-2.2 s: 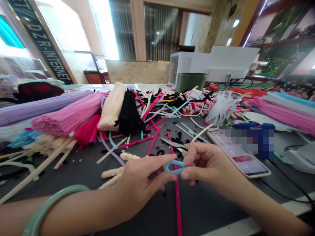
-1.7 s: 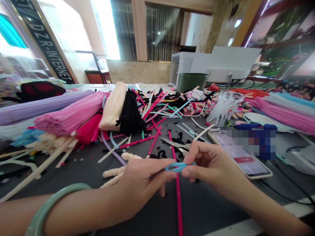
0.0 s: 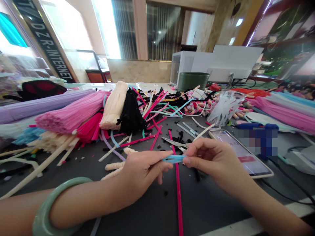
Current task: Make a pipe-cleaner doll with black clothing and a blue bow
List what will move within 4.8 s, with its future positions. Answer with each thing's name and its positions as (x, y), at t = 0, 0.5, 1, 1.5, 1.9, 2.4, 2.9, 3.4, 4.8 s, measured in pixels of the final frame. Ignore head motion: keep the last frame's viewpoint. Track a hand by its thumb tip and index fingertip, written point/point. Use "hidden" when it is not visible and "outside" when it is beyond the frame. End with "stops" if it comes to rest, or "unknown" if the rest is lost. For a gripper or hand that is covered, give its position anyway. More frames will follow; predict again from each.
light blue pipe cleaner: (174, 159) (174, 159) (175, 158) (176, 159) (176, 160) (172, 159) (171, 164) (171, 161) (174, 175)
left hand: (165, 163)/(174, 154) (168, 163)/(174, 163) (165, 162)/(170, 168) (165, 163)/(173, 170) (167, 165)/(170, 174) (167, 160)/(168, 164) (177, 174)/(174, 174) (171, 162)/(171, 164) (172, 165)/(168, 173)
right hand: (181, 163)/(189, 158) (183, 161)/(190, 157) (183, 160)/(189, 156) (183, 161)/(191, 156) (184, 162)/(190, 156) (183, 163)/(185, 165) (182, 173)/(180, 175) (179, 176)/(177, 181) (180, 173)/(173, 167)

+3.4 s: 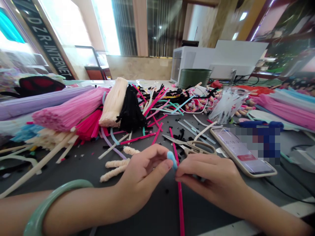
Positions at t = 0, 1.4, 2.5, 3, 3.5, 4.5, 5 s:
light blue pipe cleaner: (172, 159) (175, 173) (175, 172) (174, 171) (173, 169) (170, 151) (175, 151)
left hand: (172, 161)/(172, 162) (173, 163)/(169, 171) (172, 161)/(170, 168) (172, 161)/(168, 167) (171, 159)/(167, 166) (172, 150)/(168, 155) (177, 147)/(174, 155)
right hand: (181, 174)/(179, 180) (182, 172)/(174, 166) (186, 162)/(180, 162) (190, 171)/(192, 174) (188, 165)/(187, 170) (182, 164)/(176, 165) (191, 161)/(185, 161)

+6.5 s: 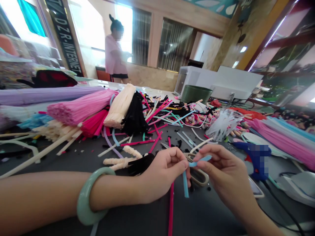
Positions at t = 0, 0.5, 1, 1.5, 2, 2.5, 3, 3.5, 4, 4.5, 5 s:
light blue pipe cleaner: (191, 165) (192, 167) (193, 163) (190, 158) (189, 163) (190, 165) (193, 160) (198, 160) (195, 162) stops
left hand: (196, 161)/(186, 166) (197, 165)/(187, 170) (190, 158)/(184, 166) (193, 161)/(187, 163) (194, 167)/(191, 161) (192, 169)/(194, 165) (190, 166)/(192, 163) (193, 171)/(197, 167) (192, 168)/(193, 165) (190, 171)/(193, 165) (194, 166)/(188, 159)
right hand: (195, 160)/(199, 154) (192, 156)/(191, 168) (187, 163)/(189, 167) (192, 160)/(193, 159) (194, 159)/(196, 162) (194, 158)/(194, 163) (197, 154)/(197, 162) (201, 152)/(199, 151) (197, 155)/(196, 157) (197, 156)/(198, 161) (197, 158)/(197, 162)

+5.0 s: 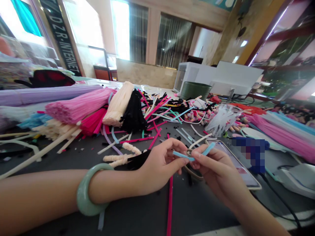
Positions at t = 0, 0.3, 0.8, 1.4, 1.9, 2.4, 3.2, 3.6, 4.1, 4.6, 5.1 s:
light blue pipe cleaner: (192, 159) (190, 158) (188, 153) (184, 153) (182, 160) (183, 159) (184, 159) (184, 161) (185, 163) (188, 168) (184, 164)
left hand: (191, 160)/(186, 153) (191, 156)/(189, 158) (187, 149)/(184, 153) (181, 146)/(179, 152) (185, 149)/(182, 157) (185, 150)/(182, 156) (187, 153)/(184, 153) (188, 155)/(184, 154) (188, 155)/(184, 157) (193, 162)/(185, 164) (188, 159)/(182, 161)
right hand: (194, 152)/(195, 157) (192, 153)/(193, 158) (189, 157)/(187, 153) (187, 160)/(185, 152) (184, 163)/(182, 160) (183, 162)/(182, 160) (188, 159)/(185, 156) (191, 158)/(187, 160) (189, 158)/(187, 160) (191, 152)/(189, 145) (197, 152)/(192, 157)

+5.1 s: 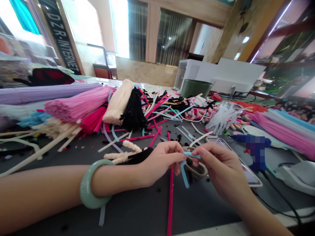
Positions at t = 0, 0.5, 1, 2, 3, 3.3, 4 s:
light blue pipe cleaner: (184, 162) (183, 160) (183, 156) (184, 150) (189, 152) (191, 154) (189, 151)
left hand: (189, 156)/(183, 158) (189, 152)/(182, 155) (186, 149)/(181, 151) (182, 144)/(180, 149) (187, 148)/(181, 152) (191, 155)/(186, 157) (191, 157)/(188, 163)
right hand: (197, 149)/(193, 155) (188, 155)/(185, 150) (191, 150)/(187, 152) (185, 157)/(186, 143) (195, 150)/(193, 150) (195, 147)/(189, 151) (191, 152)/(185, 143)

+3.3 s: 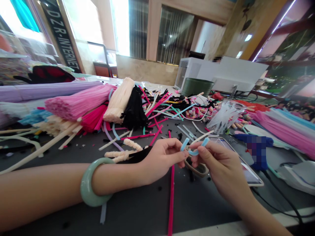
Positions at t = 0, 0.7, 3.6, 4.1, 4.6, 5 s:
left hand: (192, 154)/(187, 156) (193, 156)/(190, 162) (184, 143)/(180, 149) (187, 144)/(183, 150) (189, 146)/(183, 152) (188, 145)/(180, 151)
right hand: (197, 146)/(191, 150) (193, 151)/(187, 142) unknown

